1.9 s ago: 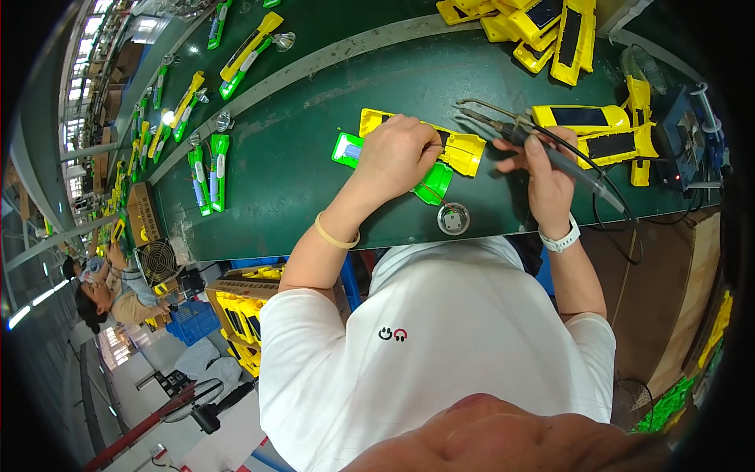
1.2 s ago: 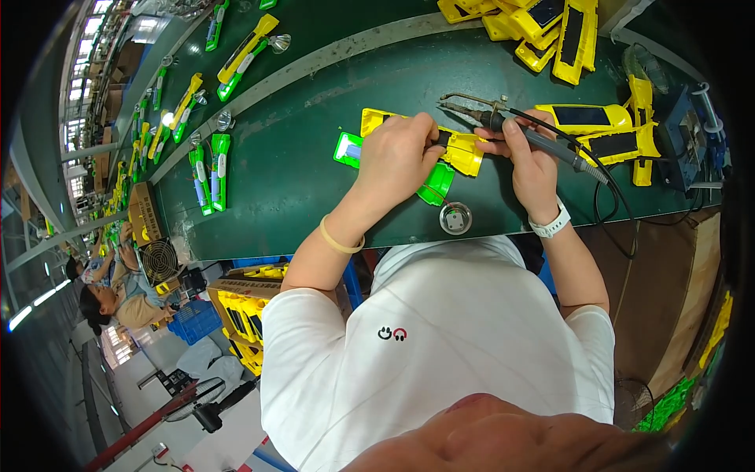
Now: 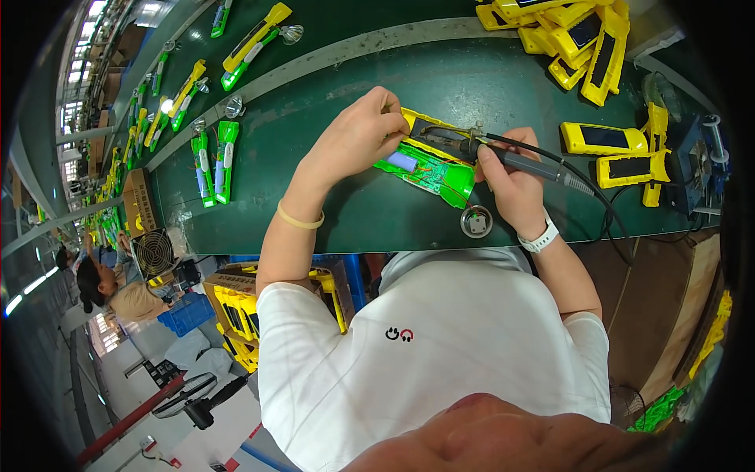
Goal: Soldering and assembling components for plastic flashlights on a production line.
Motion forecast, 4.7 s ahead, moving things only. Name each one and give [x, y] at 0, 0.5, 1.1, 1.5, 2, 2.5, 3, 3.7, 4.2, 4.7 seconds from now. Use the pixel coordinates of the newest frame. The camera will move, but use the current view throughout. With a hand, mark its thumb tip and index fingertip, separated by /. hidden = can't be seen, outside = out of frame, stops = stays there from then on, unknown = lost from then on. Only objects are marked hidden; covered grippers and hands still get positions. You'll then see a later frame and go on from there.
soldering iron with solder feeder: [507, 157] [501, 154] [603, 159] [628, 155] [581, 168] [588, 152] [569, 137] [558, 139] [606, 174] [575, 184]
yellow flashlight shell with solar panel: [441, 138] [438, 138] [453, 146] [453, 146] [453, 146] [445, 177] [317, 4] stops
green flashlight body with wired reflector: [422, 172] [422, 172] [422, 172] [422, 172] [422, 172] [426, 197] [309, 26] stops
yellow flashlight shell with solar panel: [604, 138] [604, 138] [588, 125] [516, 86] [516, 86] [516, 86] [489, 77] [466, 117] stops
green flashlight body with wired reflector: hidden hidden outside outside outside outside outside [453, 155] [456, 162] [459, 158]
left hand: [396, 138]/[401, 130] [396, 141]/[402, 134] [393, 141]/[400, 133] [405, 129]/[407, 121] [449, 101]/[453, 88] [403, 191]/[405, 163] outside [415, 157]/[431, 118] [420, 174]/[421, 127] [458, 169]/[463, 160]
right hand: [481, 154]/[496, 146] [475, 152]/[491, 145] [583, 146]/[587, 124] [634, 174]/[635, 140] [583, 176]/[584, 148] [580, 140]/[582, 121] [563, 136]/[562, 118] [558, 135]/[551, 119] [615, 178]/[609, 159] [571, 176]/[579, 172]

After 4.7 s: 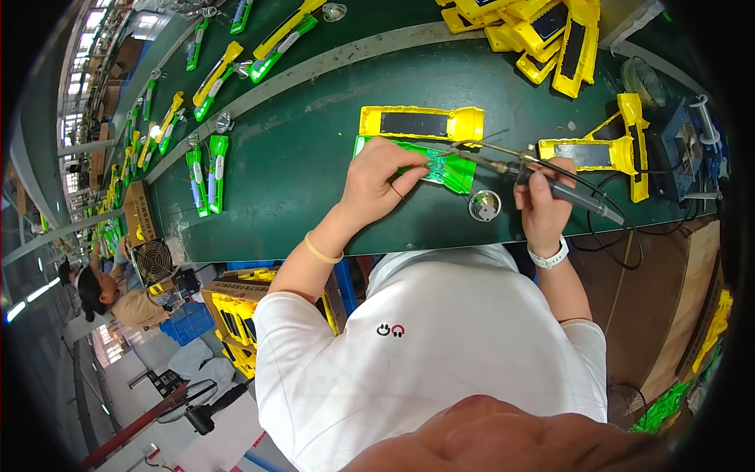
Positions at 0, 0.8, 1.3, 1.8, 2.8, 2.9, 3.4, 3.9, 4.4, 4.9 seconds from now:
soldering iron with solder feeder: [543, 182] [528, 186] [538, 183] [538, 187] [551, 152] [542, 138] [537, 192] [549, 184] [524, 130] [536, 144]
left hand: [421, 175]/[423, 166] [414, 172]/[417, 166] [400, 174]/[388, 161] [413, 178]/[423, 169] [419, 175]/[425, 168] [421, 175]/[428, 168] [418, 178]/[430, 173] [419, 178]/[431, 173] [468, 169]/[460, 151] [430, 145]/[427, 138]
right hand: [536, 174]/[547, 169] [508, 181]/[523, 172] [525, 178]/[535, 170] [525, 180]/[538, 173] [547, 143]/[545, 131] [541, 134]/[540, 120] [523, 186]/[531, 173] [534, 174]/[537, 161] [542, 121]/[530, 114] [528, 134]/[529, 133]

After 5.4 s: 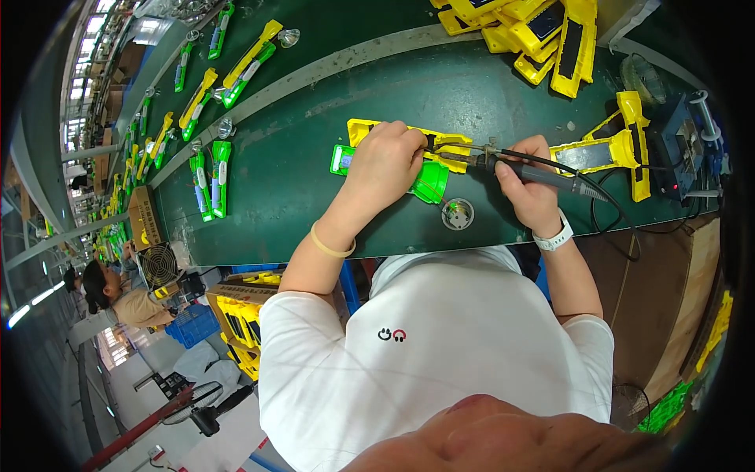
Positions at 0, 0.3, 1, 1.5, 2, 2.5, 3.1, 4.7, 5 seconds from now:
soldering iron with solder feeder: [519, 171] [523, 175] [522, 150] [479, 146] [472, 149] [566, 173] [605, 167] [568, 155] [534, 138]
yellow flashlight shell with solar panel: [410, 139] [410, 139] [426, 145] [412, 135] [409, 129] [335, 8] stops
yellow flashlight shell with solar panel: [590, 156] [590, 156] [590, 156] [590, 156] [590, 156] [590, 156] [509, 133] [495, 110] [440, 131]
green flashlight body with wired reflector: hidden hidden hidden hidden hidden hidden hidden [392, 80] [438, 168]
left hand: [420, 151]/[420, 147] [420, 149]/[420, 144] [420, 158]/[419, 147] [378, 138]/[380, 132] [381, 136]/[385, 130] [383, 133]/[387, 127] [386, 130]/[389, 122] [359, 102]/[360, 65] [406, 183]/[415, 146]
right hand: [496, 167]/[510, 160] [502, 167]/[516, 160] [500, 142]/[511, 132] [460, 146]/[479, 136] [448, 147]/[463, 138] [545, 160]/[562, 149] [611, 174]/[613, 155] [570, 158]/[569, 146] [534, 136]/[532, 125]

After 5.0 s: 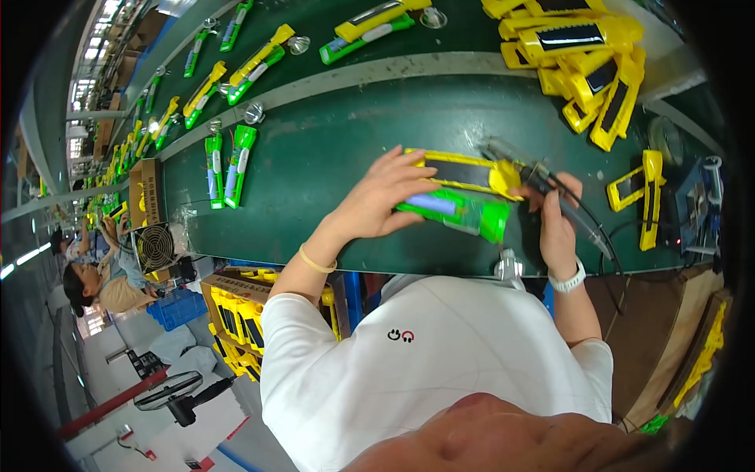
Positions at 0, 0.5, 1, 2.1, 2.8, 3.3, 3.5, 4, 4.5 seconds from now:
soldering iron with solder feeder: [554, 195] [568, 231] [544, 225] [553, 229] [550, 229] [598, 202] [574, 165] [572, 198] [552, 202]
green flashlight body with wired reflector: [454, 210] [469, 205] stops
left hand: [418, 218]/[435, 184] [450, 206]/[456, 199] [442, 202]/[445, 194] [442, 211]/[454, 202] [442, 208]/[459, 202] [476, 196]/[484, 162] [489, 186]/[490, 158] [469, 178]/[468, 172] [464, 176]/[468, 172]
right hand: [555, 194]/[554, 180] [561, 224]/[569, 214] [524, 220]/[539, 214] [540, 223]/[553, 216] [533, 224]/[548, 216] [593, 194]/[599, 186] [563, 153]/[569, 142] [561, 191]/[570, 185] [533, 198]/[546, 193]

